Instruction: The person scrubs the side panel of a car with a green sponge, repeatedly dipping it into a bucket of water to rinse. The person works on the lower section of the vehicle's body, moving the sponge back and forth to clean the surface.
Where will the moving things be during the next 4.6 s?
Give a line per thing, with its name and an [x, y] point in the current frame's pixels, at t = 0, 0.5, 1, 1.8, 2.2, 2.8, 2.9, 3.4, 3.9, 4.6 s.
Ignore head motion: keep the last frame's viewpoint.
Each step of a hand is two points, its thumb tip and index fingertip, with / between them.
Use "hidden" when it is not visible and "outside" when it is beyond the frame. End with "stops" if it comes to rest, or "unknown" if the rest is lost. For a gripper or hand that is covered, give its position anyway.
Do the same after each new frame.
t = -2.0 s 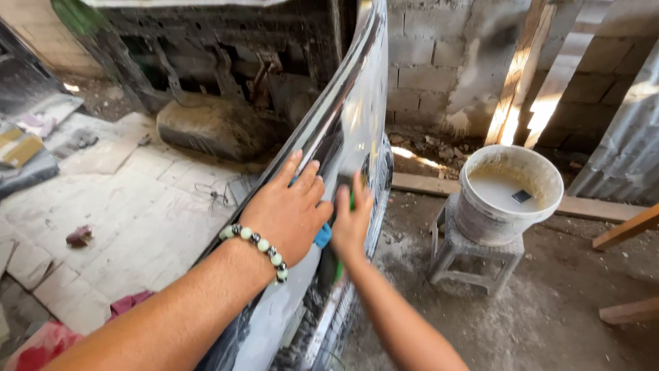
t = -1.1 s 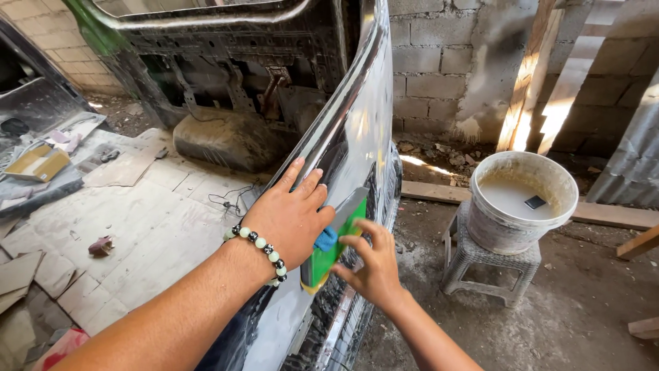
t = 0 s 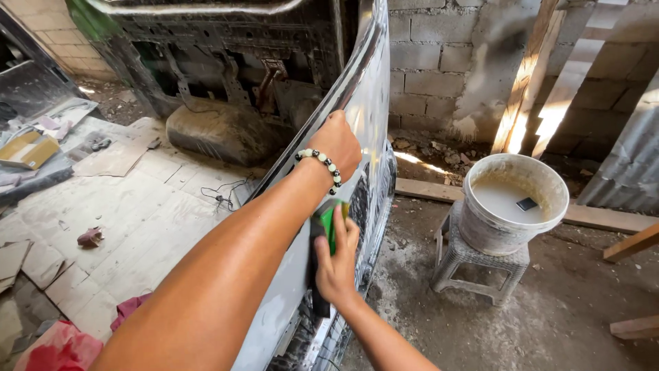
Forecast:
green sanding block with dark sandpaper: [324, 256] [341, 230] [347, 199] [338, 232] [329, 250] [342, 222] [337, 234] [322, 271] [339, 241] [333, 257]
small blue cloth: [323, 215] [326, 204] [331, 198] hidden hidden hidden hidden hidden hidden hidden
left hand: [344, 156]/[333, 154] [313, 193]/[309, 188] [320, 186]/[317, 179] [323, 187]/[329, 172] [322, 188]/[320, 177] [319, 195]/[318, 178] [321, 193]/[319, 178] [320, 194]/[322, 180] stops
right hand: [320, 239]/[339, 208] [343, 196]/[360, 172] [354, 162]/[369, 143] [338, 195]/[355, 172] [337, 217]/[352, 194] [349, 189]/[364, 170] [346, 195]/[362, 176] [329, 235]/[345, 210] [340, 211]/[358, 188] [336, 224]/[355, 201]

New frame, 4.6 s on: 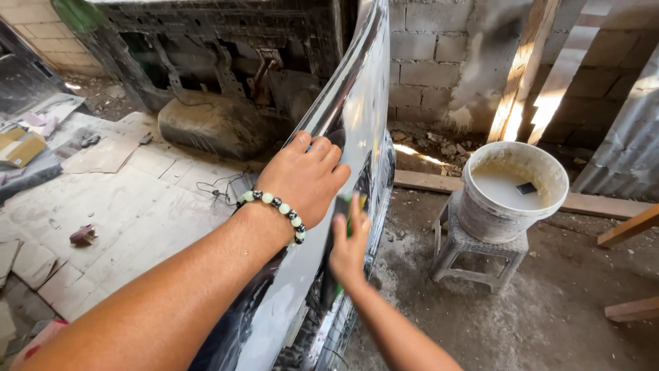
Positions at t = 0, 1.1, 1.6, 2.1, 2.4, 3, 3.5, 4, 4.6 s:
green sanding block with dark sandpaper: [336, 250] [326, 256] [339, 230] [349, 199] [346, 220] [333, 237] [335, 235] [339, 198] [336, 218]
left hand: [331, 184]/[330, 172] [324, 181]/[323, 166] [324, 183]/[324, 169] [322, 182]/[323, 167] [324, 184]/[324, 172] [324, 183]/[326, 169] [324, 186]/[326, 171] [327, 182]/[331, 166] [328, 179]/[335, 159]
right hand: [338, 217]/[356, 193] [340, 210]/[355, 190] [341, 196]/[357, 176] [353, 170]/[365, 154] [349, 183]/[363, 166] [338, 200]/[355, 179] [331, 197]/[350, 172] [339, 170]/[357, 144] [327, 192]/[344, 162]

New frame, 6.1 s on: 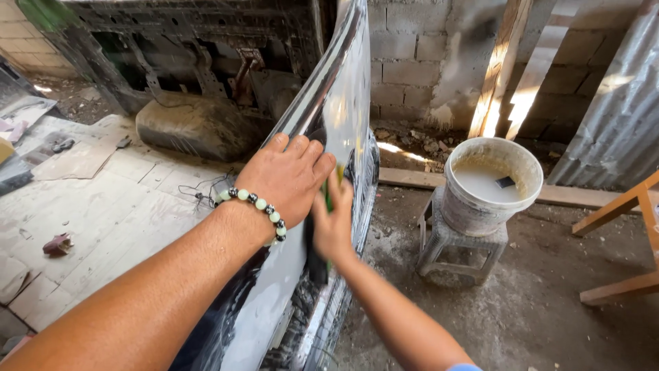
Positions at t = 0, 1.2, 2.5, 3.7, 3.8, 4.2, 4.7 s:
green sanding block with dark sandpaper: [322, 225] [331, 187] [291, 303] [288, 315] stops
small blue cloth: hidden hidden [262, 304] [268, 227] [269, 224] stops
left hand: [313, 181]/[322, 156] [311, 179]/[323, 152] [276, 284]/[295, 235] [291, 270]/[299, 245] stops
right hand: [314, 193]/[333, 162] [327, 157]/[348, 129] [273, 285]/[283, 249] [283, 233]/[308, 190] [292, 212]/[313, 174] [307, 192]/[317, 162] [296, 236]/[299, 197]

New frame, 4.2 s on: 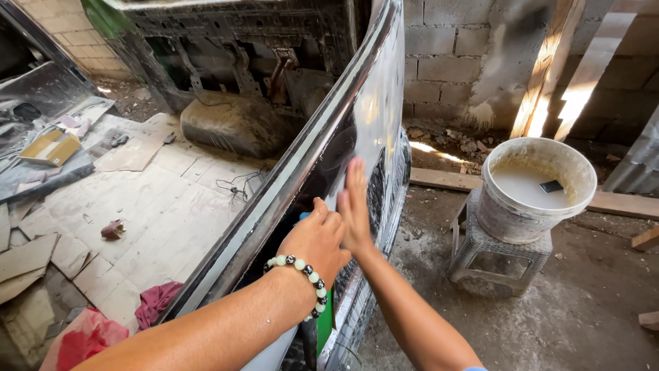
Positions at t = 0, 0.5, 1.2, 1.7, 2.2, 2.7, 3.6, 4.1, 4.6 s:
green sanding block with dark sandpaper: [321, 314] [317, 316] [321, 318] [320, 320] [322, 308] [362, 304] outside [428, 369] [419, 368]
small blue cloth: [305, 217] [302, 217] [303, 218] [305, 220] [294, 227] [334, 227] [424, 353] [414, 344] [425, 331]
left hand: [326, 267]/[334, 247] [323, 270]/[333, 248] [324, 270]/[335, 249] [328, 272]/[338, 247] [325, 274]/[331, 258] [331, 217]/[337, 194] [424, 365]/[412, 346] [423, 337]/[416, 336] [433, 326]/[426, 315]
right hand: [340, 192]/[352, 162] [328, 236]/[333, 196] [335, 229]/[349, 197] [331, 232]/[358, 200] [302, 325]/[334, 273] [360, 299]/[375, 273] [430, 342]/[439, 338] [418, 321]/[409, 330] [421, 311]/[406, 318]

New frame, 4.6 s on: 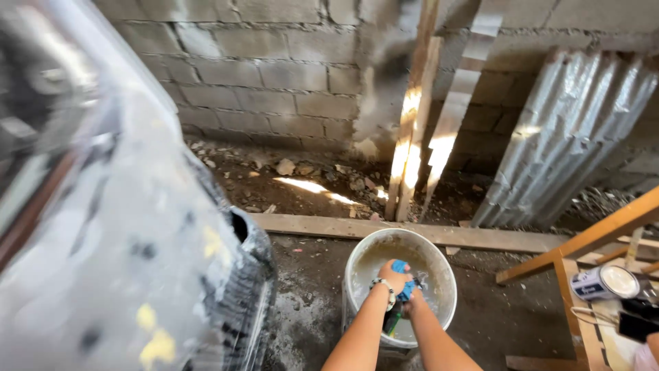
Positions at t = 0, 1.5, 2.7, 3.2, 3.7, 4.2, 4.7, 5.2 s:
green sanding block with dark sandpaper: [394, 311] [379, 289] [299, 253] [277, 284] [311, 225] [324, 208] [300, 248] [270, 293]
small blue cloth: [404, 280] [332, 170] [253, 291] [250, 283] [240, 257] [230, 233] [231, 229] [224, 229]
left hand: [411, 276]/[407, 268] [334, 206]/[344, 183] [248, 281]/[269, 238] [247, 271]/[266, 225] [255, 265]/[274, 222] stops
right hand: [402, 265]/[388, 270] [392, 258]/[380, 252] [301, 222]/[328, 194] [275, 254]/[292, 232] [313, 186]/[344, 163] [329, 168]/[357, 146] [303, 213]/[329, 187] [270, 260]/[286, 235]

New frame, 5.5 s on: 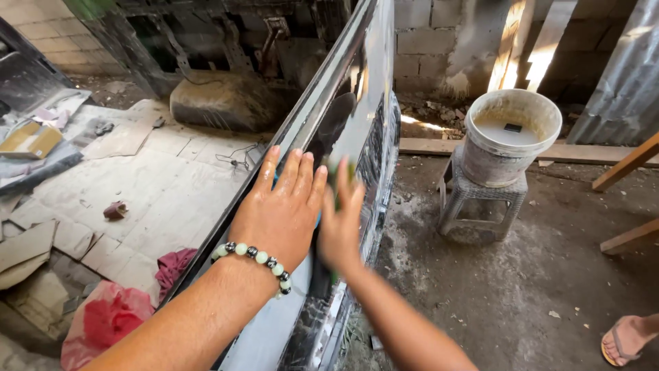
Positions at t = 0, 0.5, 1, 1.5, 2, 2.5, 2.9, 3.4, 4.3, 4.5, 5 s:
green sanding block with dark sandpaper: [326, 229] [318, 255] [328, 222] [336, 185] [334, 200] [352, 170] [327, 214] [343, 195] [340, 204] [339, 209] [328, 238]
left hand: [309, 206]/[318, 163] [307, 205]/[321, 160] [309, 204]/[324, 161] [311, 201]/[332, 153] [313, 201]/[331, 151] [315, 198]/[331, 149] [309, 203]/[330, 149] stops
right hand: [326, 182]/[348, 150] [316, 215]/[335, 181] [327, 189]/[348, 157] [330, 151]/[353, 121] [332, 167]/[354, 132] [350, 142]/[370, 112] [319, 211]/[339, 180] [342, 172]/[357, 143] [335, 172]/[344, 146] [337, 174]/[344, 146] [327, 199]/[336, 170]

